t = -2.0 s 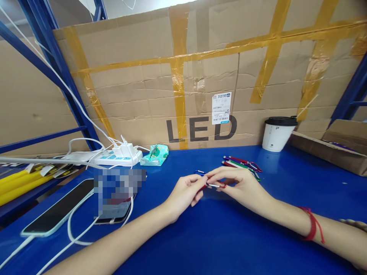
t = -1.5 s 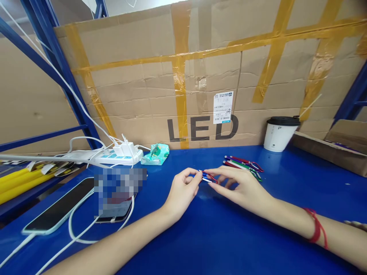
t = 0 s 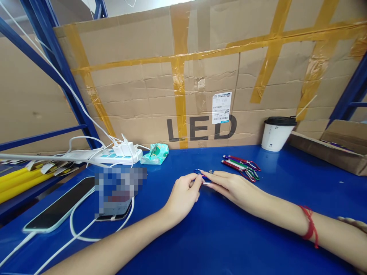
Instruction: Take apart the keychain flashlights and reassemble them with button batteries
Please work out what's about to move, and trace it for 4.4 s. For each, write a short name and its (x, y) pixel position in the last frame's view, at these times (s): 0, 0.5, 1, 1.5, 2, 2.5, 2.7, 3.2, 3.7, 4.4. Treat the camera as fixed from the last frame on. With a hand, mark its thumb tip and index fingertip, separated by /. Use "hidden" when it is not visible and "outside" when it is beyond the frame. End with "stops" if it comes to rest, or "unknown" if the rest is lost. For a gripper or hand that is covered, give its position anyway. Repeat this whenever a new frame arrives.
red flashlight body: hidden hidden (206, 182) (207, 178) (202, 175) (191, 173) (193, 179) (199, 183) stops
red carabiner with end cap: (207, 180) (208, 183) (209, 183) (211, 170) (210, 169) (216, 175) (215, 183) stops
left hand: (204, 174)/(201, 190) (209, 175)/(201, 193) (208, 176)/(203, 196) (210, 175)/(214, 185) (207, 173)/(206, 184) (198, 167)/(199, 173) (205, 172)/(205, 176) (209, 180)/(214, 188) (209, 179)/(212, 194) (194, 181)/(205, 178)
right hand: (209, 182)/(198, 174) (210, 187)/(197, 178) (211, 183)/(205, 189) (216, 169)/(205, 167) (213, 170)/(204, 166) (216, 170)/(209, 165) (212, 167)/(207, 166) (209, 175)/(206, 179) (210, 174)/(207, 180) (214, 169)/(210, 171)

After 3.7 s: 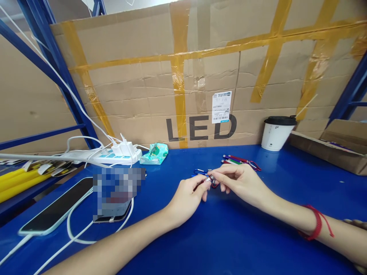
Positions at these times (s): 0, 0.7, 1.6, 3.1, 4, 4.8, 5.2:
red flashlight body: (201, 183) (198, 182) (188, 183) stops
small silver button battery: hidden hidden (140, 177) (164, 179) (234, 124) (251, 144) (223, 161)
left hand: (210, 179)/(212, 194) (194, 181)/(205, 178) (233, 239)/(213, 237) (230, 231)/(210, 234) (225, 228)/(207, 232) (226, 217)/(207, 228) (226, 228)/(209, 234)
right hand: (210, 175)/(208, 180) (214, 169)/(210, 171) (163, 174)/(162, 169) (166, 181)/(166, 177) (235, 125)/(236, 126) (253, 145)/(252, 143) (227, 161)/(227, 160)

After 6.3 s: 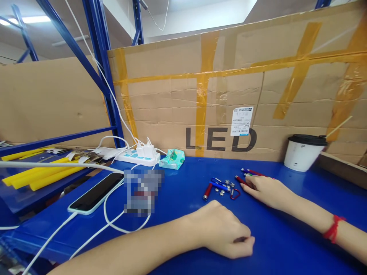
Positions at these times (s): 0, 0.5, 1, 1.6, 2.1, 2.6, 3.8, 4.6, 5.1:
red flashlight body: (241, 181) (239, 181) (237, 176) (229, 196) (221, 180) (223, 181) (223, 182) (217, 188) (222, 183)
red carabiner with end cap: hidden hidden hidden (247, 196) (233, 182) (233, 184) (233, 179) (234, 176) (230, 175)
left hand: (248, 241)/(232, 241) (246, 234)/(229, 238) (246, 220)/(235, 237) (228, 180)/(232, 209) (221, 170)/(221, 190) (222, 170)/(223, 191) (227, 174)/(227, 189) (228, 182)/(231, 184) (229, 182)/(226, 187)
right hand: (243, 183)/(250, 190) (240, 182)/(249, 188) (241, 179)/(247, 183) (235, 199)/(229, 193) (233, 179)/(231, 182) (235, 182)/(226, 184) (237, 180)/(226, 179) (237, 183)/(231, 180) (239, 181)/(226, 172)

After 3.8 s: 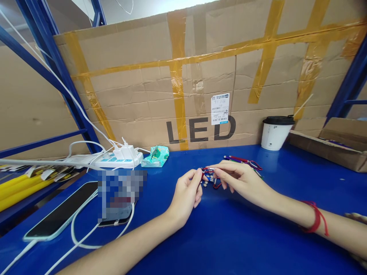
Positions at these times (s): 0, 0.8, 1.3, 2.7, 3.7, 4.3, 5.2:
red flashlight body: (201, 175) (196, 182) (200, 176) (197, 185) (202, 179) (196, 173) (201, 175)
left hand: (204, 167)/(206, 181) (207, 174)/(210, 175) (207, 174)/(206, 179) (206, 180)/(211, 174) (204, 168)/(202, 183) (200, 167)/(201, 176) (204, 168)/(203, 174)
right hand: (214, 171)/(205, 171) (214, 174)/(209, 172) (216, 172)/(204, 164) (207, 176)/(204, 177) (213, 179)/(209, 182) (216, 175)/(211, 181) (209, 176)/(207, 181)

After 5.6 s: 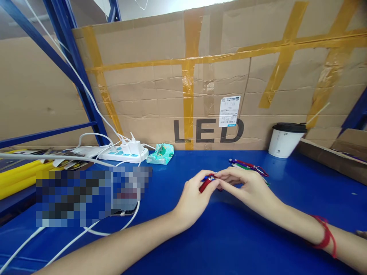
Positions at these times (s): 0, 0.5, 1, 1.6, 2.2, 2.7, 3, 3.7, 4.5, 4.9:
red flashlight body: (205, 184) (208, 183) (210, 180) (213, 188) (209, 180) (207, 179) (209, 178) (211, 180) (212, 179) (215, 179)
red carabiner with end cap: (214, 177) (215, 177) (222, 184) (219, 194) (214, 182) (215, 182) (217, 182) (223, 187) (217, 179) (219, 171)
left hand: (219, 179)/(220, 177) (212, 179)/(216, 186) (213, 173)/(208, 188) (220, 180)/(213, 194) (211, 175)/(212, 184) (208, 173)/(209, 189) (213, 176)/(211, 187) (211, 175)/(208, 190) (213, 176)/(214, 189) (219, 179)/(221, 187)
right hand: (217, 180)/(215, 180) (218, 176)/(216, 175) (218, 179)/(219, 182) (219, 178)/(217, 187) (215, 184)/(204, 171) (216, 180)/(205, 172) (217, 178)/(205, 172) (217, 188)/(205, 182) (219, 179)/(210, 176) (222, 173)/(214, 170)

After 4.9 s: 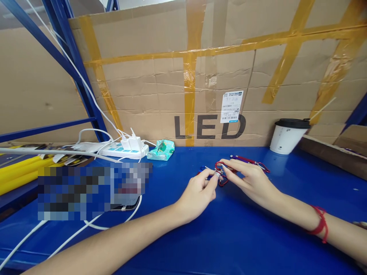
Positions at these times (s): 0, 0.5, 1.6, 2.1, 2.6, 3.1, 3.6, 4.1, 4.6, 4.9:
red flashlight body: (217, 174) (203, 168) (210, 179) (205, 173) (208, 180) hidden hidden hidden (208, 182) (207, 182)
red carabiner with end cap: (220, 167) (226, 163) hidden (225, 175) stops
left hand: (221, 175)/(222, 182) (207, 166)/(208, 173) (217, 177)/(222, 180) (208, 172)/(213, 168) (202, 179)/(213, 177) (201, 175)/(218, 175) (215, 194)/(228, 195) (205, 189)/(222, 188) (208, 185)/(218, 183) (207, 185)/(216, 183)
right hand: (224, 168)/(216, 165) (224, 164)/(218, 161) (220, 171)/(218, 179) (224, 163)/(220, 163) (219, 169)/(216, 171) (221, 168)/(218, 170) (223, 167)/(221, 170) (223, 166)/(220, 168) (223, 160)/(223, 164) (217, 163)/(215, 165)

